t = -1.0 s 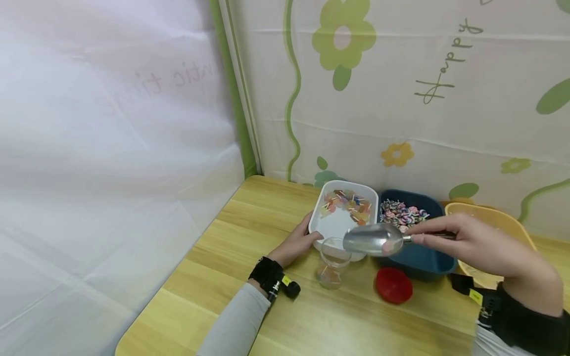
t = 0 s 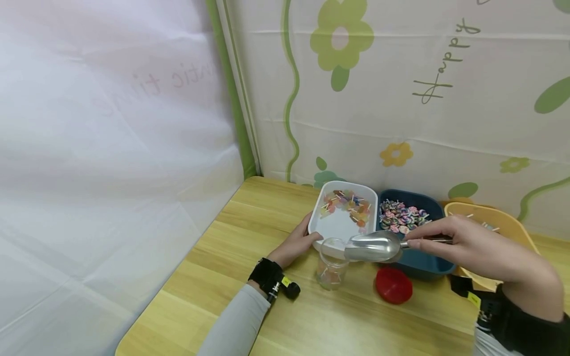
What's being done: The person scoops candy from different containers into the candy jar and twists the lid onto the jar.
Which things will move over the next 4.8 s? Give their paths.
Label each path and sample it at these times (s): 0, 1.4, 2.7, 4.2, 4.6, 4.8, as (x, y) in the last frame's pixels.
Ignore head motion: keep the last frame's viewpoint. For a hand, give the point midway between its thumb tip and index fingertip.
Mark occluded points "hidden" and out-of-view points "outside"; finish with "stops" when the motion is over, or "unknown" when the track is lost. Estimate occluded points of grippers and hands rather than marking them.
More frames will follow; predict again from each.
metal scoop: (376, 247) (352, 226) (340, 213) (350, 188) (356, 200) (365, 213)
yellow lollipop: hidden hidden (325, 210) (354, 196) (362, 209) (372, 221)
right hand: (413, 245) (367, 226) (354, 218) (376, 201) (391, 213) (403, 221)

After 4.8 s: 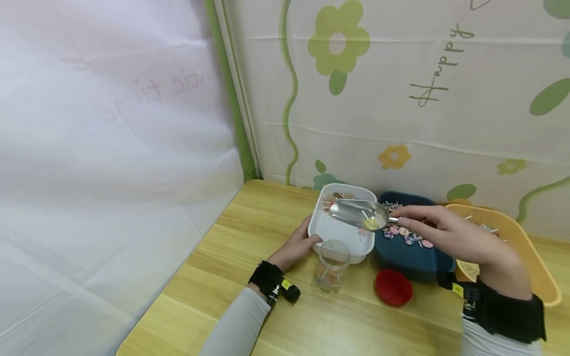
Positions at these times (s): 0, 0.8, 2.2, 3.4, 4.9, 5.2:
metal scoop: (362, 215) (376, 252) (373, 219) (357, 220) (338, 230) (336, 228)
yellow lollipop: (370, 222) (350, 255) hidden hidden hidden hidden
right hand: (401, 222) (415, 253) (398, 224) (370, 224) (359, 232) (357, 228)

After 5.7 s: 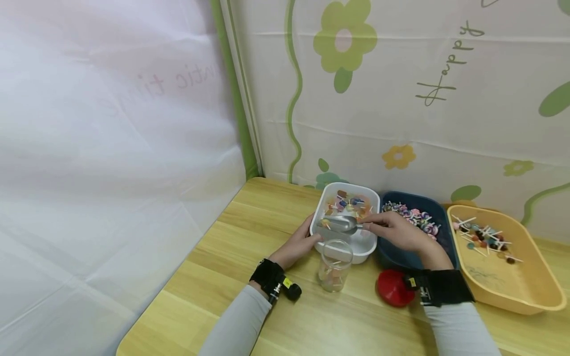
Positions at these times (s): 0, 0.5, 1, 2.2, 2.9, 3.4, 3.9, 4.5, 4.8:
metal scoop: (340, 225) (344, 218) (365, 209) (382, 245) (365, 233) (351, 231) (338, 231) (338, 224) (339, 221)
orange lollipop: (325, 223) (326, 217) (335, 205) hidden hidden hidden hidden hidden hidden
right hand: (366, 227) (371, 223) (401, 216) (420, 243) (387, 233) (372, 233) (359, 232) (362, 227) (363, 226)

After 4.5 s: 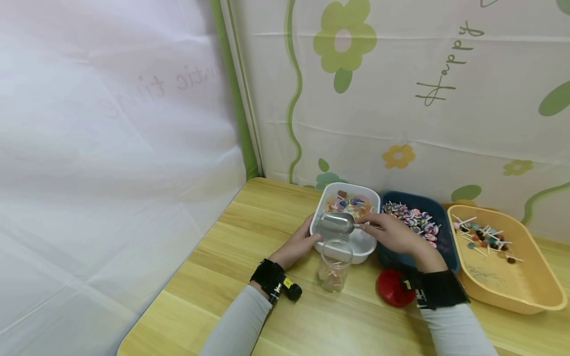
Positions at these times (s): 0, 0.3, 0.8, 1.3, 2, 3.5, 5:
metal scoop: (338, 223) (339, 221) (339, 224) (351, 229) (338, 221) (370, 212) (386, 223)
right hand: (362, 227) (363, 226) (364, 228) (372, 232) (357, 228) (408, 220) (414, 229)

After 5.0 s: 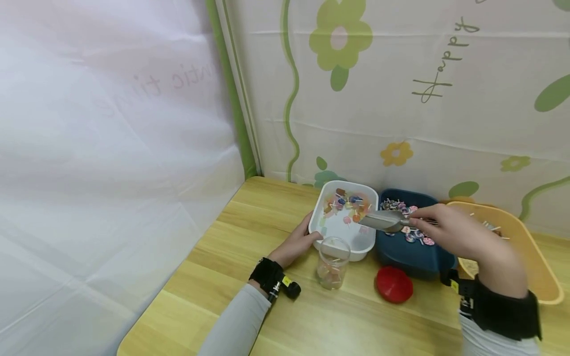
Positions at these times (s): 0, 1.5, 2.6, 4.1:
metal scoop: (383, 221) (352, 212) (335, 225) (364, 211)
right hand: (412, 227) (367, 219) (359, 225) (403, 216)

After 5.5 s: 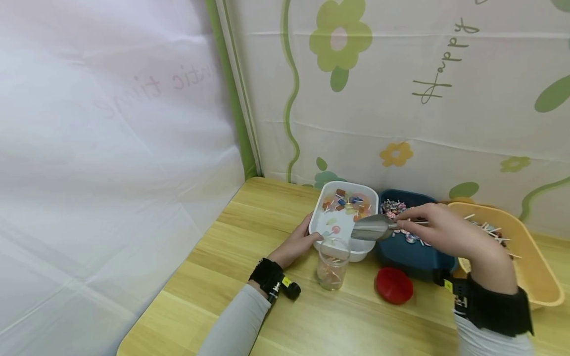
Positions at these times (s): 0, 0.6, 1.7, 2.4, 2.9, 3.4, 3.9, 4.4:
metal scoop: (373, 227) (349, 228) (339, 217) (362, 196) (377, 229) (378, 247) (378, 249) (381, 229)
pink lollipop: (336, 228) (336, 228) (319, 213) (373, 203) (388, 236) (379, 251) hidden hidden
right hand: (398, 227) (371, 227) (364, 222) (396, 208) (418, 232) (413, 246) (413, 247) (409, 235)

